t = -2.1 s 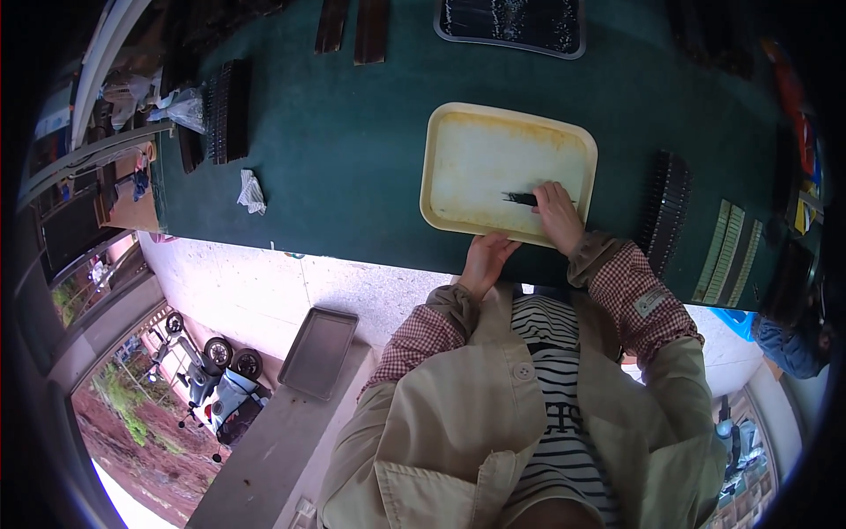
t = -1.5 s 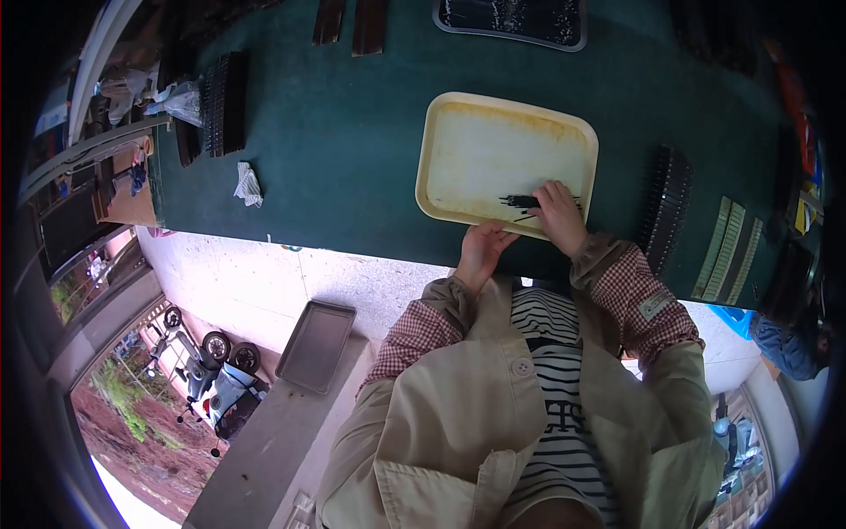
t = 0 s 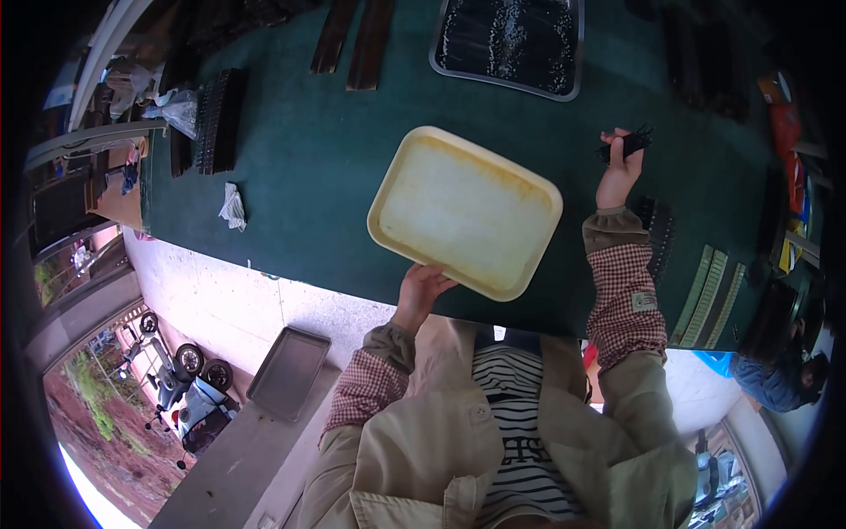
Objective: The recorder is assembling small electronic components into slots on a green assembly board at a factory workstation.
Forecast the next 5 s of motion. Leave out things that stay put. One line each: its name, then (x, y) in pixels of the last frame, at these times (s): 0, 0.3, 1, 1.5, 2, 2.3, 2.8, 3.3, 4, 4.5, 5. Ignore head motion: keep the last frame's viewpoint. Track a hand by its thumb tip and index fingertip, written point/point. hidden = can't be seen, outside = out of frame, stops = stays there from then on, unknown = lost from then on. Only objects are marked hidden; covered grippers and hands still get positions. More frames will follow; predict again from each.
pale yellow plastic tray: (464, 212) (452, 216) (450, 208) (450, 208) (450, 208) (450, 208) (450, 208) (450, 208) (456, 216) (481, 304) (504, 348)
bunch of thin black components: (627, 144) (611, 151) (536, 66) (437, 13) outside outside outside outside hidden hidden hidden
left hand: (436, 266)/(445, 256) (420, 268)/(429, 257) (352, 256)/(339, 247) (362, 266)/(348, 251) (365, 270)/(350, 255) (365, 274)/(351, 259) (367, 275)/(354, 260) (365, 265)/(352, 251) (390, 187)/(382, 184) (419, 260)/(425, 251) (471, 304)/(477, 297)
right hand: (615, 137)/(615, 130) (603, 143)/(603, 137) (552, 47)/(543, 47) outside/(446, 1) outside outside outside (427, 22)/(420, 19) (506, 261)/(516, 247) (532, 337)/(546, 327) (516, 386)/(518, 380)

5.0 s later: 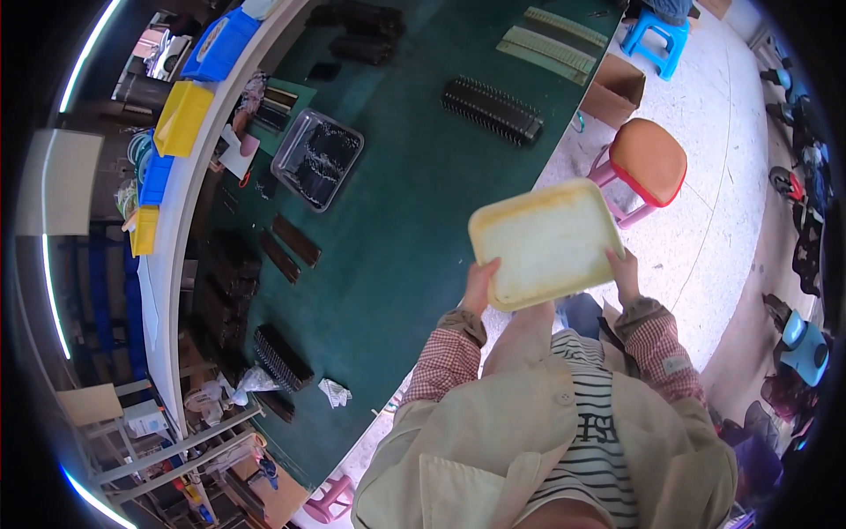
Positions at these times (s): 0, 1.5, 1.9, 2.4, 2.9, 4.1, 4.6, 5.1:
pale yellow plastic tray: (546, 243) (663, 215) (661, 189) (673, 175) (667, 157) (651, 133) (637, 120) (486, 128)
left hand: (500, 259)/(503, 255) (627, 218)/(624, 212) (633, 201)/(632, 194) (653, 203)/(647, 189) (651, 189)/(642, 176) (627, 168)/(622, 157) (619, 167)/(613, 159) (517, 197)/(511, 190)
right hand: (609, 249)/(609, 249) (699, 222)/(694, 223) (700, 211)/(693, 209) (704, 189)/(698, 186) (698, 159)/(691, 156) (690, 130)/(678, 132) (676, 115)/(664, 115) (623, 106)/(614, 111)

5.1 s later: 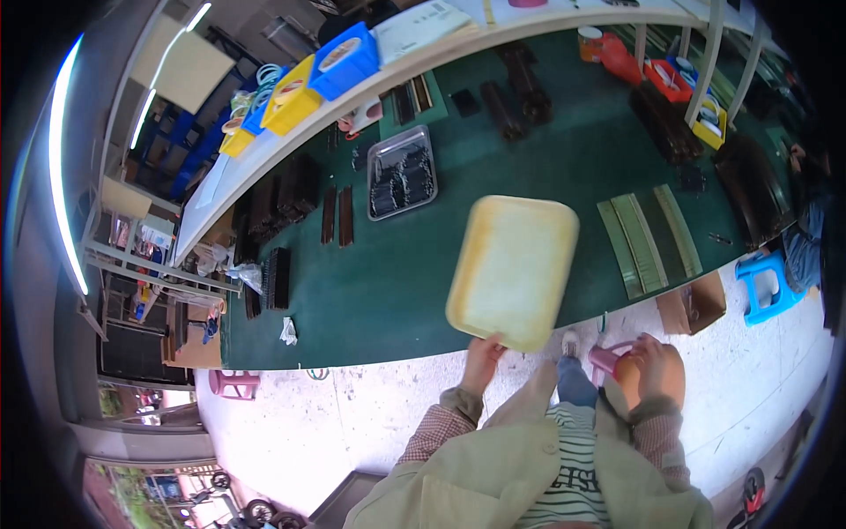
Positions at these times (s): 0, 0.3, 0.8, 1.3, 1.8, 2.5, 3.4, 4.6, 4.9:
pale yellow plastic tray: (513, 272) (437, 275) (416, 273) stops
left hand: (496, 335)/(500, 325) (441, 322)/(439, 315) (442, 321)/(443, 318) (554, 396)/(553, 394) (620, 348)/(618, 346) (597, 292)/(593, 293) (657, 333)/(654, 332) (629, 294)/(623, 295) (638, 309)/(637, 305)
right hand: (650, 340)/(642, 335) (617, 376)/(614, 378) (584, 372)/(581, 372) (588, 374)/(585, 369) (718, 274)/(716, 258) (728, 253)/(727, 240) (715, 245)/(715, 230) (718, 238)/(714, 227) (716, 231)/(716, 218)

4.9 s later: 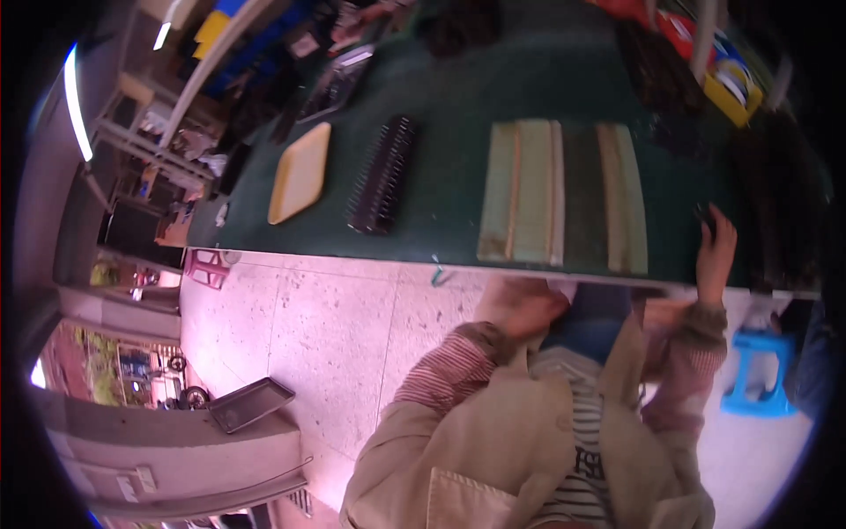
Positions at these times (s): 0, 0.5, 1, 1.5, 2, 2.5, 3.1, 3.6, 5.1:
long brown strip with center stripe: hidden hidden hidden hidden (773, 138) (609, 193) (578, 194) stops
left hand: (559, 299)/(561, 295) (531, 196)/(531, 168) (526, 198)/(530, 168) (518, 207)/(525, 178) (534, 203)/(537, 173) (536, 206)/(536, 177) (569, 222)/(570, 189) (459, 302)/(463, 300) (478, 247)/(476, 248)
right hand: (707, 224)/(710, 203) (701, 217)/(702, 202) (694, 226)/(698, 206) (752, 203)/(768, 174) (769, 166)/(779, 156) (630, 184)/(627, 165) (609, 186)/(600, 167) (611, 180)/(599, 166) (669, 193)/(667, 178)

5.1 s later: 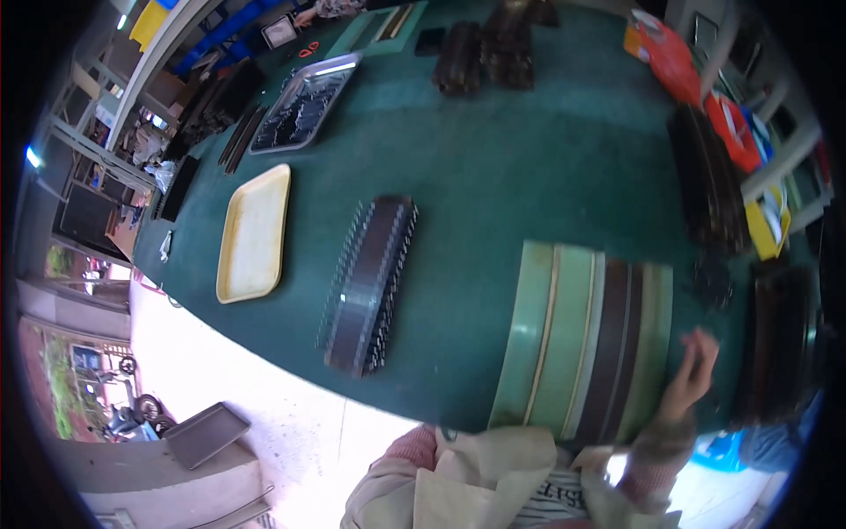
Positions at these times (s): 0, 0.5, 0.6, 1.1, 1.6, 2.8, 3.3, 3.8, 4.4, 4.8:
left hand: (462, 322)/(458, 319) (414, 387)/(415, 389) (411, 398)/(414, 401) (542, 363)/(547, 353) (568, 381)/(584, 356) (518, 95)/(508, 99) (505, 82)/(487, 72) (569, 329)/(572, 320) unknown
right hand: (688, 351)/(692, 337) (673, 324)/(675, 313) (671, 325)/(673, 315) (655, 337)/(655, 331) (649, 343)/(647, 338) (714, 383)/(722, 360) (712, 377)/(719, 354) (697, 313)/(715, 282) (699, 287)/(705, 259) (703, 292)/(707, 270)

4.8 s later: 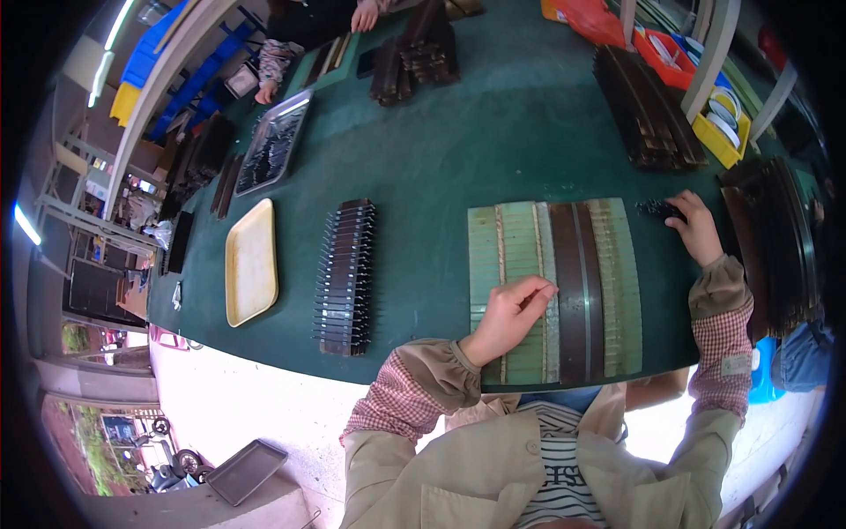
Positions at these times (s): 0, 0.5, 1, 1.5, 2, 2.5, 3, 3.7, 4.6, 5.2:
bunch of thin black components: hidden hidden hidden (678, 216) (697, 232) (718, 233) (695, 229) (699, 254) (615, 270) (651, 235)
left hand: (547, 291)/(552, 288) (546, 288)/(553, 286) (528, 294)/(535, 295) (523, 297)/(530, 298) (517, 296)/(522, 299) (515, 292)/(522, 296) (507, 295)/(514, 297) (519, 298)/(525, 298) (568, 326)/(572, 301) (559, 389)/(567, 348)
right hand: (673, 221)/(670, 198) (672, 217)/(670, 198) (671, 215)/(669, 199) (691, 205)/(687, 194) (692, 227)/(685, 218) (709, 223)/(702, 220) (685, 227)/(688, 230) (693, 248)/(688, 243) (614, 286)/(602, 283) (639, 235)/(629, 235)

